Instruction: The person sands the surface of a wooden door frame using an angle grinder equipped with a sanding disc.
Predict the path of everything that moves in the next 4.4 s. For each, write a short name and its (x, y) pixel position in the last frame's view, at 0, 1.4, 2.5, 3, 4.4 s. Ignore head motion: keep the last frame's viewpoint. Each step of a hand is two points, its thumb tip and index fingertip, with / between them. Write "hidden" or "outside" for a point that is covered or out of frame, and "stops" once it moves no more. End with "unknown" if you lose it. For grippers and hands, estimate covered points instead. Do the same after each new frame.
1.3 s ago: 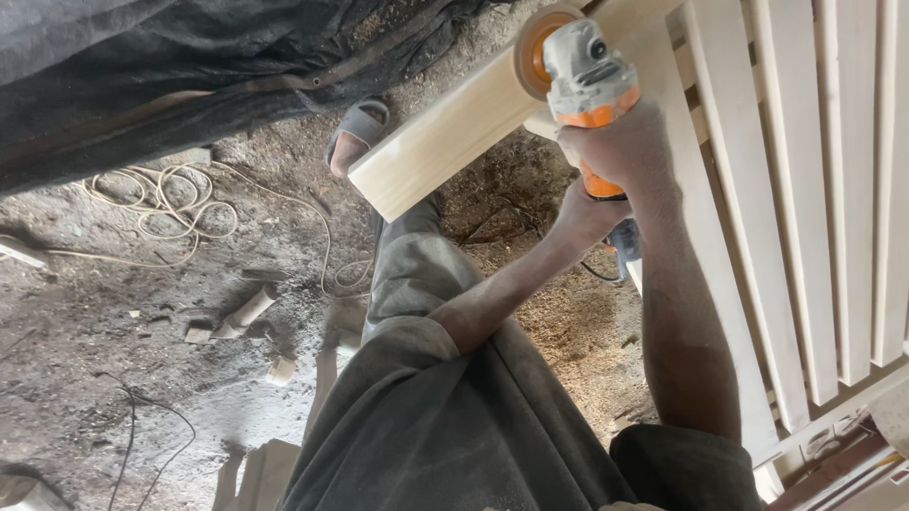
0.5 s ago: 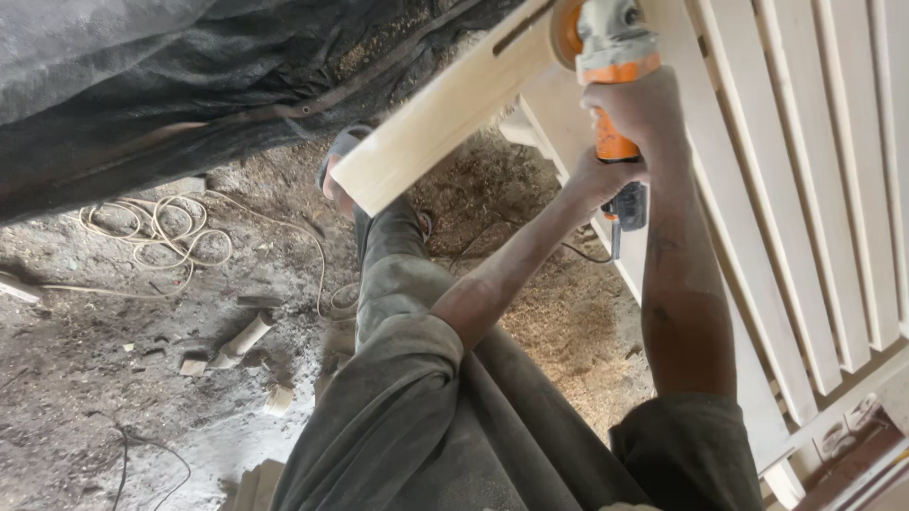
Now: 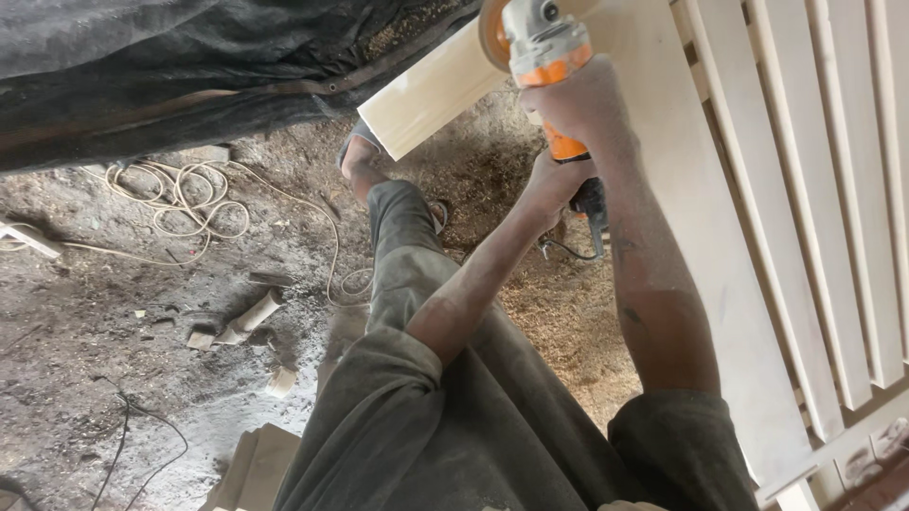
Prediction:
orange and grey angle grinder with sanding disc: (557, 85) (632, 13) (604, 103) (600, 94) (584, 95)
left hand: (605, 166)/(594, 154) (665, 110)/(658, 102) (577, 194)/(572, 181) (554, 163)/(548, 158) (532, 163)/(530, 166)
right hand: (527, 102)/(546, 84) (602, 22)/outside (603, 63)/(612, 84) (613, 38)/(615, 61) (608, 34)/(611, 60)

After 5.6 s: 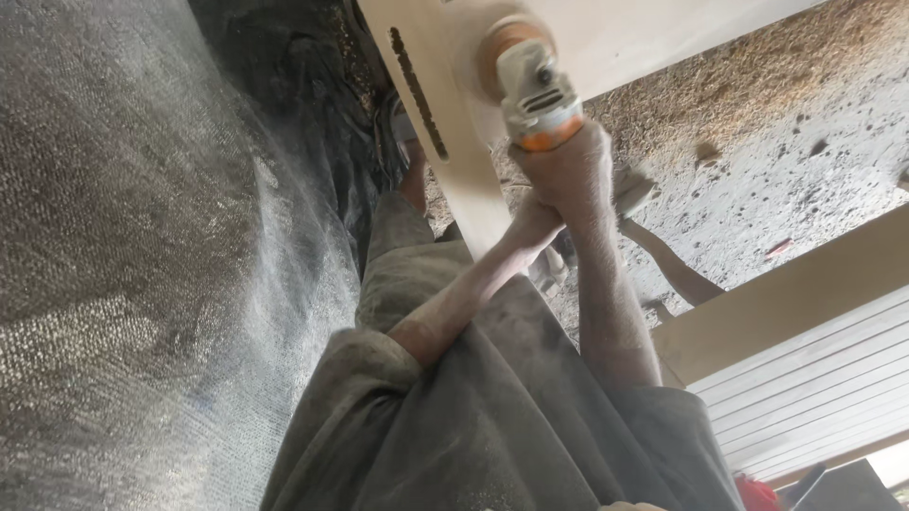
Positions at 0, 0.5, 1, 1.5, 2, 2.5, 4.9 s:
orange and grey angle grinder with sanding disc: (550, 146) (543, 167) (547, 183) (556, 181) (660, 125) (712, 125) (787, 125)
left hand: (586, 204)/(587, 192) (581, 222)/(584, 217) (583, 236)/(584, 223) (587, 236)/(587, 221) (535, 192)/(525, 145) (492, 45)/outside (522, 137)/(524, 73)
right hand: (513, 145)/(540, 138) (512, 168)/(533, 158) (517, 182)/(543, 171) (522, 183)/(548, 170) (629, 125)/(653, 105) (701, 101)/(714, 99) (782, 99)/(792, 79)

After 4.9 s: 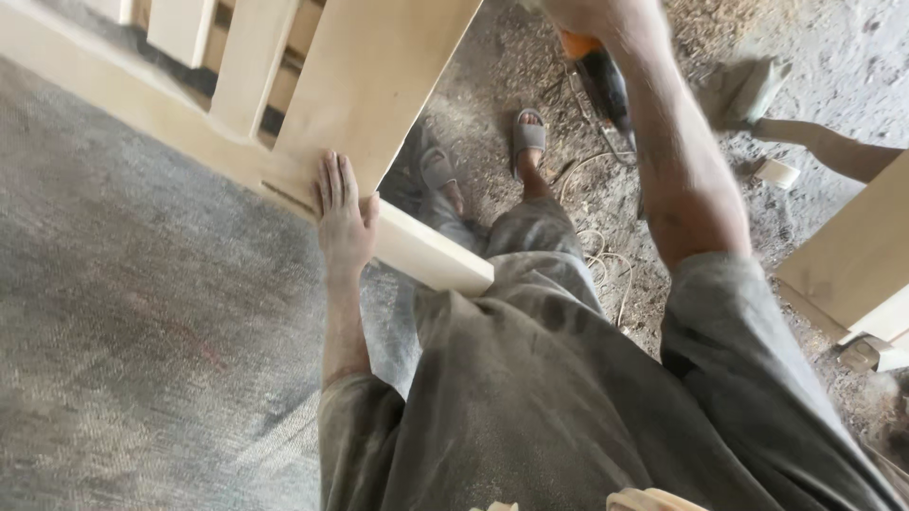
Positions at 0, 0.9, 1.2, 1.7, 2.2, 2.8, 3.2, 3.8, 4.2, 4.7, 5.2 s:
orange and grey angle grinder with sanding disc: (582, 35) (611, 203) (684, 168) (781, 80) outside outside outside outside outside outside outside
left hand: (378, 195)/(342, 157) (436, 100)/(433, 56) outside outside outside outside outside outside outside outside outside
right hand: (542, 26)/outside (591, 202)/(599, 184) (662, 174)/(662, 158) (759, 76)/(756, 59) outside outside outside outside outside outside outside

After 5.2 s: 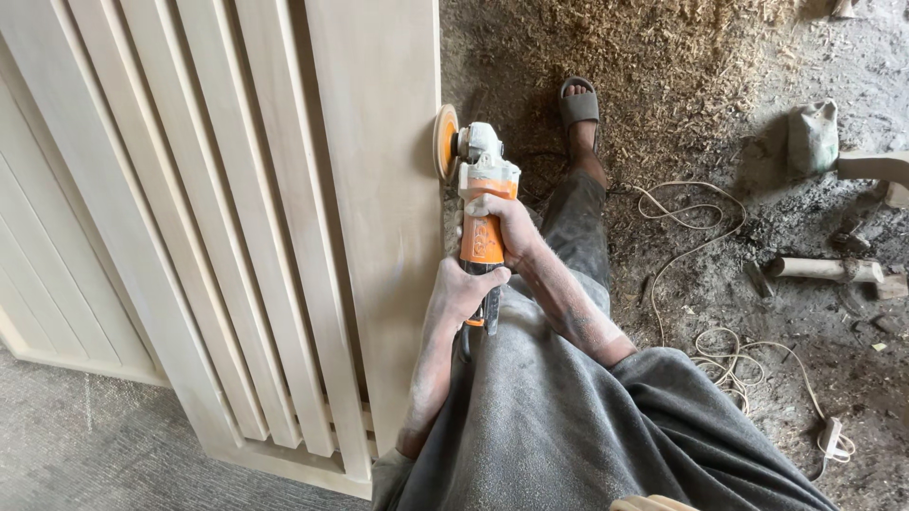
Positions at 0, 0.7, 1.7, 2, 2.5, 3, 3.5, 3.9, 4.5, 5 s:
orange and grey angle grinder with sanding disc: (486, 204) (488, 125) (485, 198) (485, 144) (486, 108) (486, 219) (487, 97) (491, 120) (489, 169) (495, 74)
left hand: (504, 271)/(495, 267) (507, 201)/(498, 204) (502, 266)/(492, 260) (505, 214)/(493, 213) (504, 187)/(492, 189) (504, 280)/(494, 275) (505, 171)/(489, 166) (503, 192)/(486, 183) (507, 243)/(489, 246) (511, 156)/(492, 155)
right hand: (475, 208)/(462, 198) (476, 130)/(462, 122) (473, 204)/(461, 189) (474, 148)/(462, 139) (473, 115)/(461, 107) (475, 223)/(462, 208) (476, 101)/(461, 89) (481, 121)/(466, 114) (477, 175)/(464, 161) (483, 77)/(467, 73)

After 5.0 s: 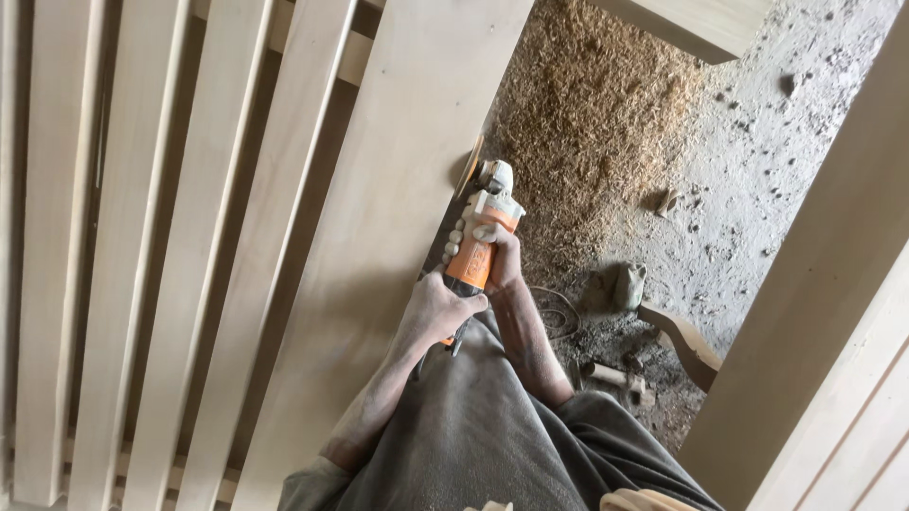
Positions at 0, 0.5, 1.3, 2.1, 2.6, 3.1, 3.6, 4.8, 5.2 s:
orange and grey angle grinder with sanding disc: (484, 233) (485, 226) (513, 166) (534, 120) (537, 112) (501, 189) (463, 269) (545, 322) (575, 263)
left hand: (482, 302)/(458, 285) (485, 294)/(458, 275) (512, 239)/(483, 228) (534, 195)/(507, 185) (535, 189)/(507, 186) (501, 262)/(477, 246) (462, 335)/(445, 317) (454, 168)/(434, 125) (496, 47)/outside
right hand: (478, 236)/(462, 220) (479, 230)/(461, 214) (507, 170)/(490, 154) (528, 122)/(509, 107) (532, 114)/(513, 96) (495, 192)/(479, 173) (456, 275)/(444, 256) (543, 323)/(530, 301) (574, 263)/(558, 247)

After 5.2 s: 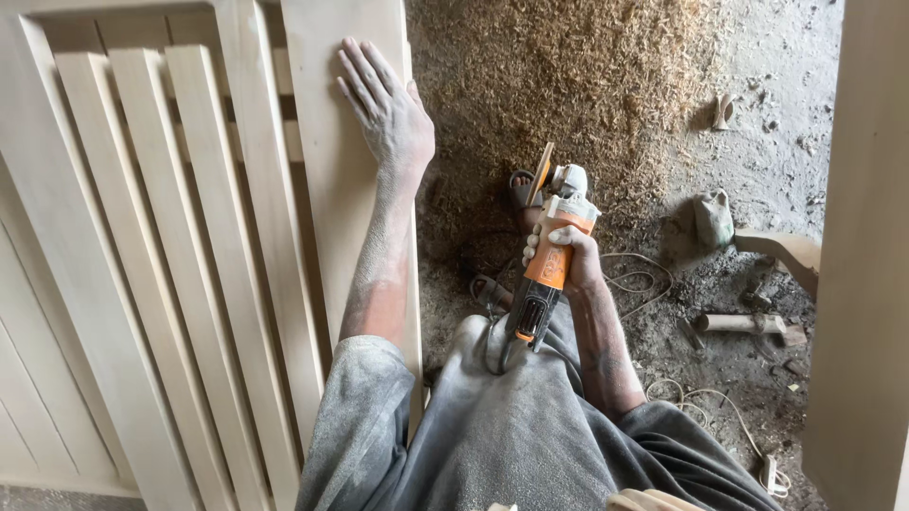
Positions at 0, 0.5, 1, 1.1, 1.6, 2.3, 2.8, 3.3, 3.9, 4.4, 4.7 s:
orange and grey angle grinder with sanding disc: (560, 237) (563, 184) (505, 159) (491, 167) (462, 211) (457, 208) (456, 199) (458, 198) (458, 201) (457, 191) (458, 185)
left hand: (409, 78)/(359, 44) (408, 91)/(357, 53) (419, 191)/(377, 161) (437, 208)/(405, 190) (483, 261)/(467, 256) (478, 260)/(462, 260) (478, 255)/(463, 260) (479, 253)/(462, 258) (480, 252)/(464, 258) (479, 243)/(463, 249) (480, 239)/(463, 244)
right hand: (556, 238)/(540, 227) (559, 183)/(542, 173) (499, 164)/(481, 157) (486, 170)/(468, 167) (454, 210)/(440, 204) (448, 210)/(434, 203) (447, 202)/(433, 195) (448, 201)/(435, 196) (448, 202)/(434, 194) (448, 194)/(434, 187) (449, 188)/(435, 182)

